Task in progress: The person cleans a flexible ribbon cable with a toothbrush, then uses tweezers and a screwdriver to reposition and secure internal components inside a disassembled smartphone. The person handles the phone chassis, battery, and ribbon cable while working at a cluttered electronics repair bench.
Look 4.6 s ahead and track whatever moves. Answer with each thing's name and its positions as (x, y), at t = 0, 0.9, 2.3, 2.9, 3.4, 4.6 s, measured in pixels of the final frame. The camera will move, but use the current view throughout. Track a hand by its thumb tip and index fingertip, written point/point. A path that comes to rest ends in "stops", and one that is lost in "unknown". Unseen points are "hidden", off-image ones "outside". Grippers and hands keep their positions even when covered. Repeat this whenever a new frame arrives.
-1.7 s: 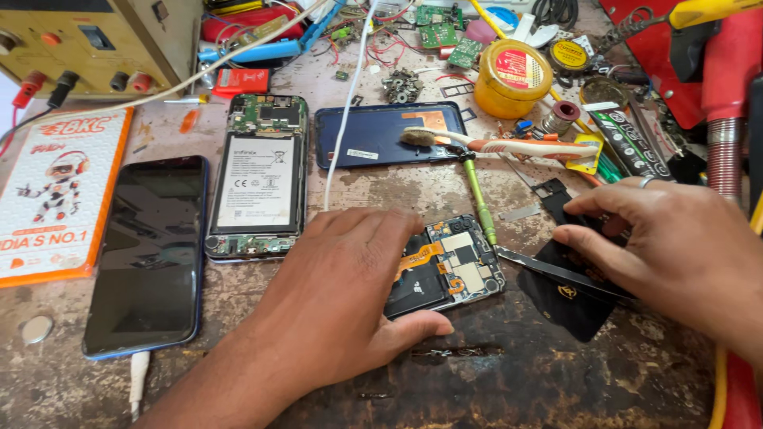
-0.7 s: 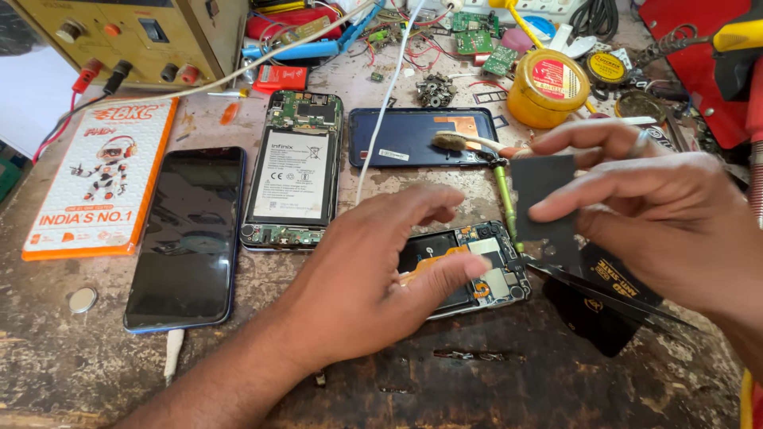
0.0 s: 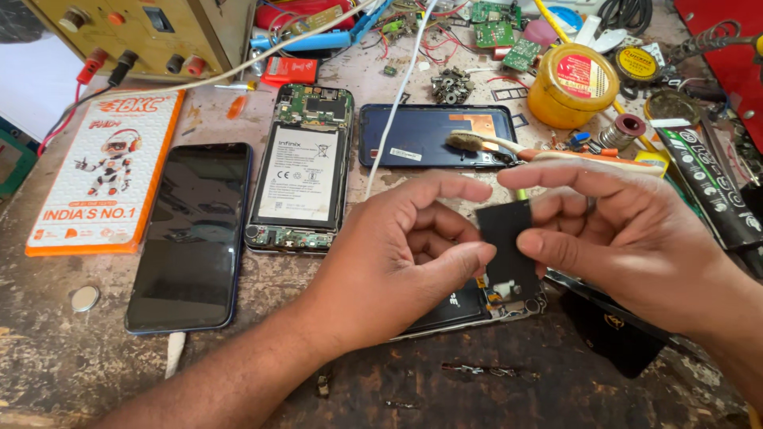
black plastic motherboard cover plate: (508, 248) (516, 264) (498, 273) (495, 284) stops
left hand: (485, 255)/(486, 195) (500, 266)/(512, 224) (478, 278)/(489, 207) (473, 270)/(495, 201) (479, 280)/(497, 197) (474, 279)/(500, 197)
right hand: (534, 242)/(508, 184) (523, 330)/(525, 297) (505, 351)/(507, 315) (563, 325)/(543, 299) (565, 322)/(539, 283) (528, 346)/(534, 306)

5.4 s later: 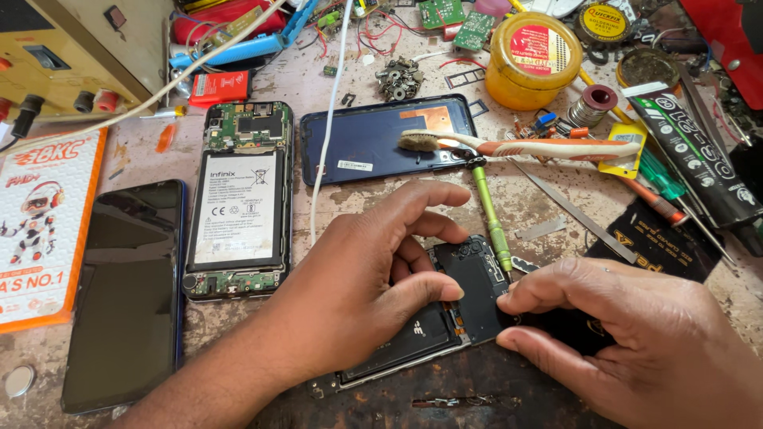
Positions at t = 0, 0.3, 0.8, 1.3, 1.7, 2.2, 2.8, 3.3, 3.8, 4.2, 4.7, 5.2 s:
black plastic motherboard cover plate: (477, 287) (478, 286) (477, 285) (476, 286) (478, 282) (478, 275) (476, 282) (478, 274) (471, 274) (475, 265) (478, 303) (478, 303)
open phone chassis with orange ribbon cable: (417, 328) (417, 328) (417, 328) (417, 328) (417, 328) (417, 328) (417, 328) (417, 328) (417, 328) (417, 328) (420, 288) (421, 289)
orange precision screwdriver: (665, 209) (665, 209) (665, 209) (665, 209) (665, 209) (665, 209) (665, 209) (665, 209) (665, 209) (665, 209) (630, 181) (676, 165)
left hand: (450, 287)/(462, 197) (454, 283)/(470, 196) (453, 286)/(464, 194) (458, 300)/(461, 224) (457, 303)/(460, 267) (455, 304)/(461, 272) (455, 301)/(462, 270) (454, 299)/(465, 269) (407, 255)/(432, 242) (436, 295)/(436, 271) (496, 400)/(466, 271) (501, 400)/(479, 282)
right hand: (514, 346)/(519, 302) (518, 341)/(525, 297) (521, 338)/(535, 297) (514, 348)/(518, 307) (498, 364)/(486, 304) (498, 353)/(481, 294) (499, 355)/(492, 306) (486, 367)/(480, 302) (489, 358)/(477, 289) (503, 343)/(479, 287) (626, 196)/(637, 178) (659, 150)/(690, 119)

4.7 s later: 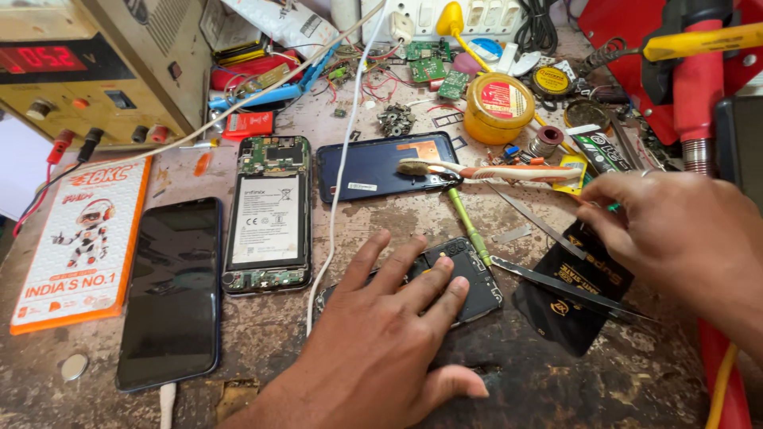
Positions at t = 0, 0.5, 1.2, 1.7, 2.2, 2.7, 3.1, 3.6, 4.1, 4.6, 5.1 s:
open phone chassis with orange ribbon cable: (417, 288) (417, 290) (411, 301) (417, 299) (410, 308) stops
orange precision screwdriver: (587, 204) (615, 186) (471, 151) (476, 162) (490, 160) (492, 165) (488, 168) (499, 192) (499, 199) (511, 198) (488, 198)
left hand: (485, 393)/(454, 280) (489, 389)/(466, 289) (454, 355)/(464, 316) (452, 363)/(465, 323) (429, 264)/(424, 240) (449, 286)/(435, 249) (452, 273)/(443, 259) (448, 275)/(435, 269) (446, 279)/(434, 269) (447, 273)/(440, 261) (441, 269)/(449, 256)
right hand: (586, 217)/(594, 202) (604, 177)/(623, 152) (459, 191)/(494, 95) (465, 197)/(506, 113) (485, 194)/(528, 93) (485, 206)/(531, 94) (483, 208)/(529, 97) (484, 229)/(544, 123) (486, 235)/(544, 144) (483, 233)/(487, 205) (480, 243)/(520, 150)

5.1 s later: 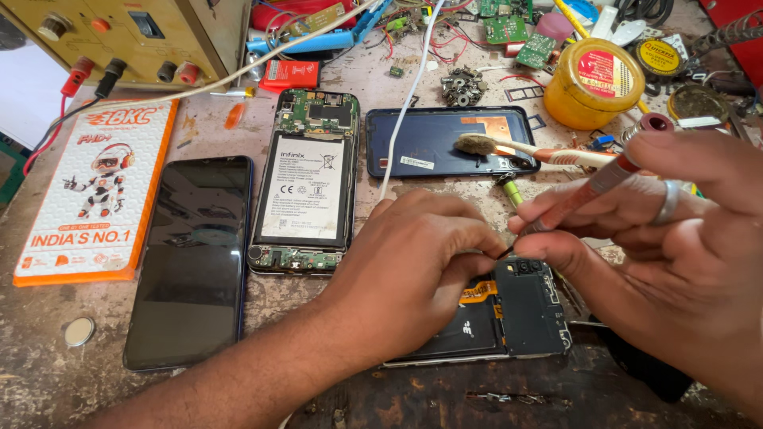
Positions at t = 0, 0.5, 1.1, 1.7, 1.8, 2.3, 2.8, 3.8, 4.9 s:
orange precision screwdriver: (581, 195) (567, 189) (630, 187) (634, 207) (614, 204) (560, 190) (566, 205) (563, 221) (551, 207)
left hand: (488, 267)/(500, 254) (470, 266)/(489, 259) (511, 277)/(492, 258) (514, 277)/(500, 258) (516, 279)/(496, 261) (471, 264)/(491, 260) (477, 263)/(497, 257) (462, 232)/(469, 217) (473, 200)/(463, 194)
right hand: (541, 244)/(628, 139) (536, 238)/(617, 145) (575, 229)/(567, 195) (578, 239)/(567, 210) (555, 237)/(555, 210) (544, 228)/(608, 132) (548, 239)/(618, 158) (552, 241)/(581, 174) (546, 235)/(599, 154)

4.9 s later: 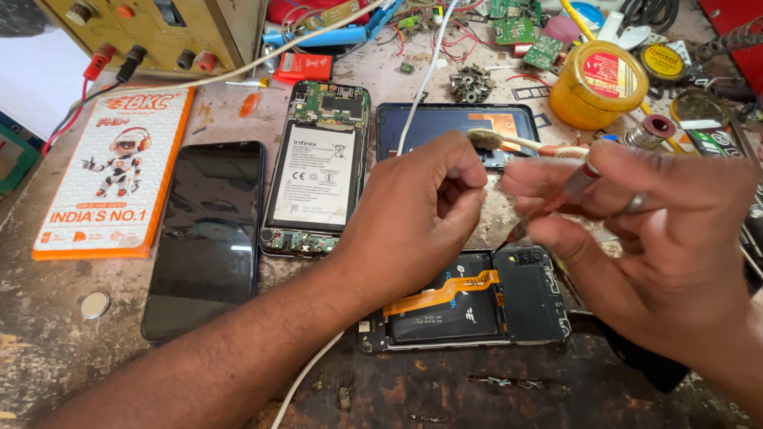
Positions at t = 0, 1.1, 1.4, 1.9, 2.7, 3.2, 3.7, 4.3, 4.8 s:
orange precision screwdriver: (553, 203) (542, 199) (663, 163) (672, 163) (638, 177) (572, 236) (562, 242) (574, 257) (572, 249)
left hand: (477, 196)/(468, 190) (468, 175)/(497, 163) (507, 205)/(542, 191) (524, 225)/(555, 212) (521, 255)/(543, 197) (494, 292)/(528, 220) (497, 300)/(529, 223) (457, 204)/(475, 176) (480, 226)/(487, 224)
right hand: (548, 231)/(602, 151) (528, 234)/(586, 153) (635, 180)/(625, 155) (642, 184)/(629, 154) (595, 209)/(587, 187) (563, 262)/(618, 163) (555, 272)/(613, 184) (589, 263)/(637, 191) (600, 255)/(604, 212)

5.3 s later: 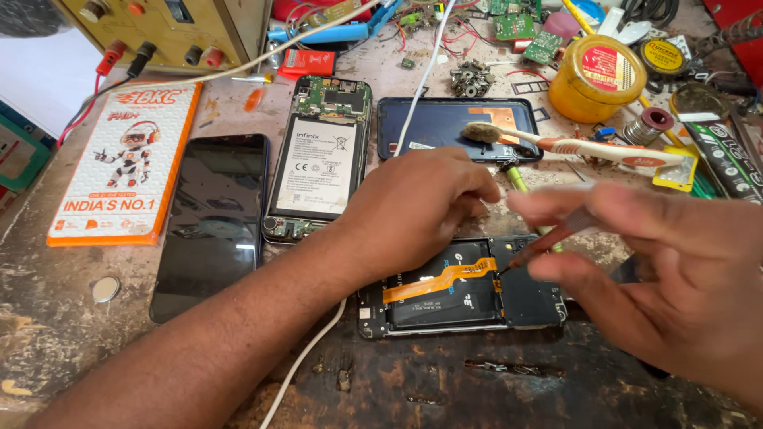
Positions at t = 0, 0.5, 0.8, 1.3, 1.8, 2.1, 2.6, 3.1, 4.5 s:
orange precision screwdriver: (553, 236) (561, 241) (562, 251) (668, 163) (693, 170) (695, 173) (704, 188) (688, 188) (579, 229)
left hand: (485, 209)/(493, 199) (487, 228)/(494, 217) (476, 220)/(482, 220) (503, 174)/(514, 171) (517, 218)/(545, 197) (522, 237)/(550, 194) (525, 223)/(565, 200) (525, 220)/(567, 187) (483, 332)/(553, 165)
right hand: (562, 262)/(587, 191) (568, 271)/(586, 202) (567, 271)/(564, 240) (621, 184)/(619, 162) (659, 189)/(660, 151) (661, 189)/(653, 153) (675, 205)/(668, 165) (644, 203)/(645, 166) (569, 270)/(633, 179)

